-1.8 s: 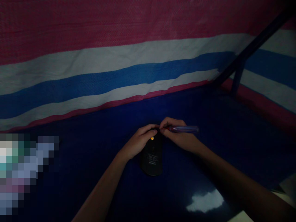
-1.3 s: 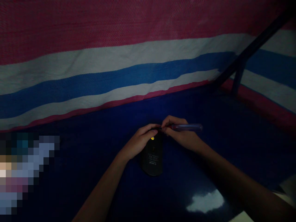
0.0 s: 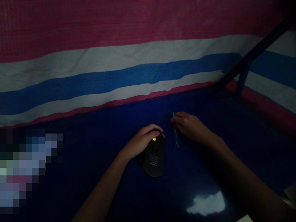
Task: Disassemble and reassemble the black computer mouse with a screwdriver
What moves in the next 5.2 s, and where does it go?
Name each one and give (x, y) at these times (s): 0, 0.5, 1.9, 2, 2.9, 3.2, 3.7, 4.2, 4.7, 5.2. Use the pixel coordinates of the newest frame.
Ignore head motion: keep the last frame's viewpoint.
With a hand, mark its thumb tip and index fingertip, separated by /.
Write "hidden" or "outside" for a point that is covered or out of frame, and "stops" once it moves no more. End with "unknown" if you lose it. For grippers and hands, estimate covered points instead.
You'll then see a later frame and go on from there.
black computer mouse base: (154, 154) (153, 155) (152, 156) (152, 156) (149, 150) (149, 149) (164, 126) (158, 133) (153, 142) (158, 128)
black mouse top shell: hidden hidden hidden hidden hidden hidden (165, 118) (159, 129) (153, 138) (157, 121)
left hand: (160, 133)/(163, 132) (160, 134)/(163, 133) (161, 134)/(163, 134) (161, 134)/(163, 134) (154, 127)/(158, 125) (153, 125)/(156, 124) (152, 123)/(163, 130) (156, 136)/(162, 133) (151, 126)/(159, 138) (144, 119)/(154, 117)
right hand: (177, 122)/(172, 124) (176, 123)/(170, 124) (177, 120)/(169, 117) (177, 121)/(169, 117) (164, 147)/(151, 137) (158, 151)/(148, 137) (169, 125)/(162, 122) (167, 123)/(155, 125) (165, 139)/(156, 122) (161, 137)/(162, 116)

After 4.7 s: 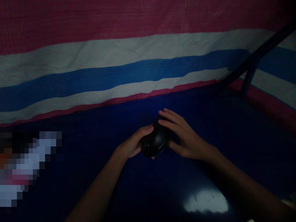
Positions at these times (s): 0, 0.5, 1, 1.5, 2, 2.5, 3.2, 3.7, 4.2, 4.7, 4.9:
black computer mouse base: (155, 142) (160, 127) (159, 129) (159, 128) (159, 128) (159, 127) (159, 128) (157, 126) stops
black mouse top shell: (155, 138) (160, 121) (159, 121) (159, 121) (158, 120) (158, 120) (158, 120) (156, 119) stops
left hand: (154, 126)/(161, 138) (147, 118)/(156, 116) (158, 131)/(157, 118) (158, 130)/(157, 118) (157, 130)/(157, 118) (157, 130)/(156, 118) (157, 130)/(156, 118) (154, 126)/(154, 118) (152, 125)/(153, 116) stops
right hand: (168, 139)/(159, 121) (164, 138)/(165, 115) (165, 134)/(161, 116) (165, 130)/(162, 114) (164, 131)/(161, 115) (164, 132)/(161, 115) (163, 131)/(161, 116) (164, 133)/(162, 114) (165, 132)/(164, 113) stops

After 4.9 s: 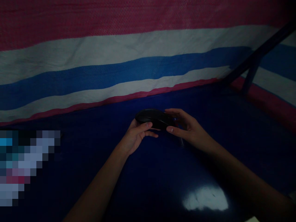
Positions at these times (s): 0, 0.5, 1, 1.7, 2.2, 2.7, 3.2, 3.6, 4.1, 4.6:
left hand: (152, 123)/(154, 115) (153, 122)/(155, 115) (153, 123)/(155, 116) (155, 124)/(155, 116) (154, 125)/(156, 117) (154, 126)/(155, 116) (151, 122)/(151, 116) (155, 125)/(153, 116) (156, 127)/(154, 116) (156, 129)/(153, 114)
right hand: (166, 129)/(164, 112) (166, 128)/(166, 113) (167, 128)/(167, 112) (168, 127)/(169, 113) (167, 129)/(170, 112) (167, 127)/(170, 113) (164, 134)/(164, 116) (162, 136)/(162, 114) (163, 131)/(164, 114) (164, 129)/(165, 113)

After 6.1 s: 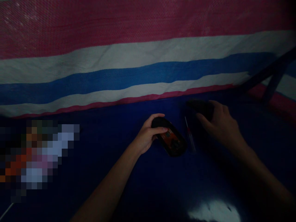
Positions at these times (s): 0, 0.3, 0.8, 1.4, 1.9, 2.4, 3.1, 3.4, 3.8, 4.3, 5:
black computer mouse base: (170, 138) (170, 138) (171, 148) (169, 148) (169, 148) (174, 160) stops
black mouse top shell: (202, 109) (195, 115) stops
green and orange circuit board: (169, 138) (169, 138) (168, 145) (169, 145) (170, 144) (187, 122) (181, 133) (176, 132) (176, 137) stops
left hand: (168, 129)/(164, 116) (169, 130)/(165, 117) (167, 123)/(170, 119) (166, 125)/(169, 119) (166, 124)/(169, 120) (176, 139)/(176, 136) (179, 139)/(177, 136) (176, 135)/(173, 138) (176, 132)/(169, 136) (176, 133)/(175, 128) (177, 133)/(174, 129)
right hand: (196, 113)/(205, 101) (193, 119)/(200, 110) (170, 144)/(163, 131) (173, 162)/(167, 148) (175, 162)/(169, 151) (196, 110)/(184, 115) (179, 129)/(170, 118) (177, 134)/(171, 121) (177, 131)/(172, 127) (177, 132)/(175, 128) (177, 131)/(176, 127)

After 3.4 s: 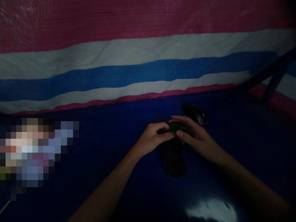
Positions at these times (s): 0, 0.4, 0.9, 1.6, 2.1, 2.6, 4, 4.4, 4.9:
green and orange circuit board: (176, 130) (175, 135) (174, 136) (175, 134) (175, 134) (174, 131) (171, 131) (168, 130) (169, 133)
left hand: (176, 134)/(172, 136) (176, 131)/(168, 134) (176, 131)/(175, 127) (177, 132)/(174, 127) (176, 131)/(173, 129) (176, 132)/(173, 127) (176, 131)/(173, 124) (173, 129)/(174, 126) (175, 131)/(175, 128)
right hand: (176, 132)/(171, 119) (177, 129)/(172, 126) (176, 130)/(175, 126) (177, 130)/(176, 126) (177, 128)/(176, 127) (177, 131)/(178, 128) (176, 129)/(182, 139) (175, 132)/(177, 132) (174, 132)/(173, 132)

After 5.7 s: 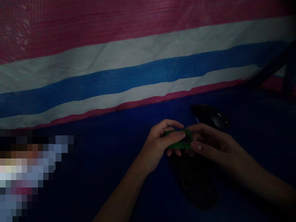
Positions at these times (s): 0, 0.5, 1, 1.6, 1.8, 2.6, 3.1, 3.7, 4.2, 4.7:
green and orange circuit board: (179, 139) (181, 134) (181, 138) (184, 145) (184, 146) (183, 144) (182, 141) (184, 135) (190, 134) (190, 135)
left hand: (186, 132)/(183, 129) (191, 138)/(184, 128) (187, 132)/(184, 132) (191, 138)/(185, 137) (191, 138)/(185, 138) (191, 137)/(184, 136) (191, 138)/(182, 134) (194, 141)/(184, 125) (192, 140)/(186, 129) (191, 140)/(186, 130)
right hand: (189, 142)/(184, 138) (190, 141)/(187, 134) (189, 142)/(186, 138) (187, 141)/(188, 148) (187, 143)/(189, 148) (188, 145)/(189, 145) (187, 154)/(184, 145) (188, 156)/(184, 143) (187, 151)/(188, 142) (185, 151)/(187, 142)

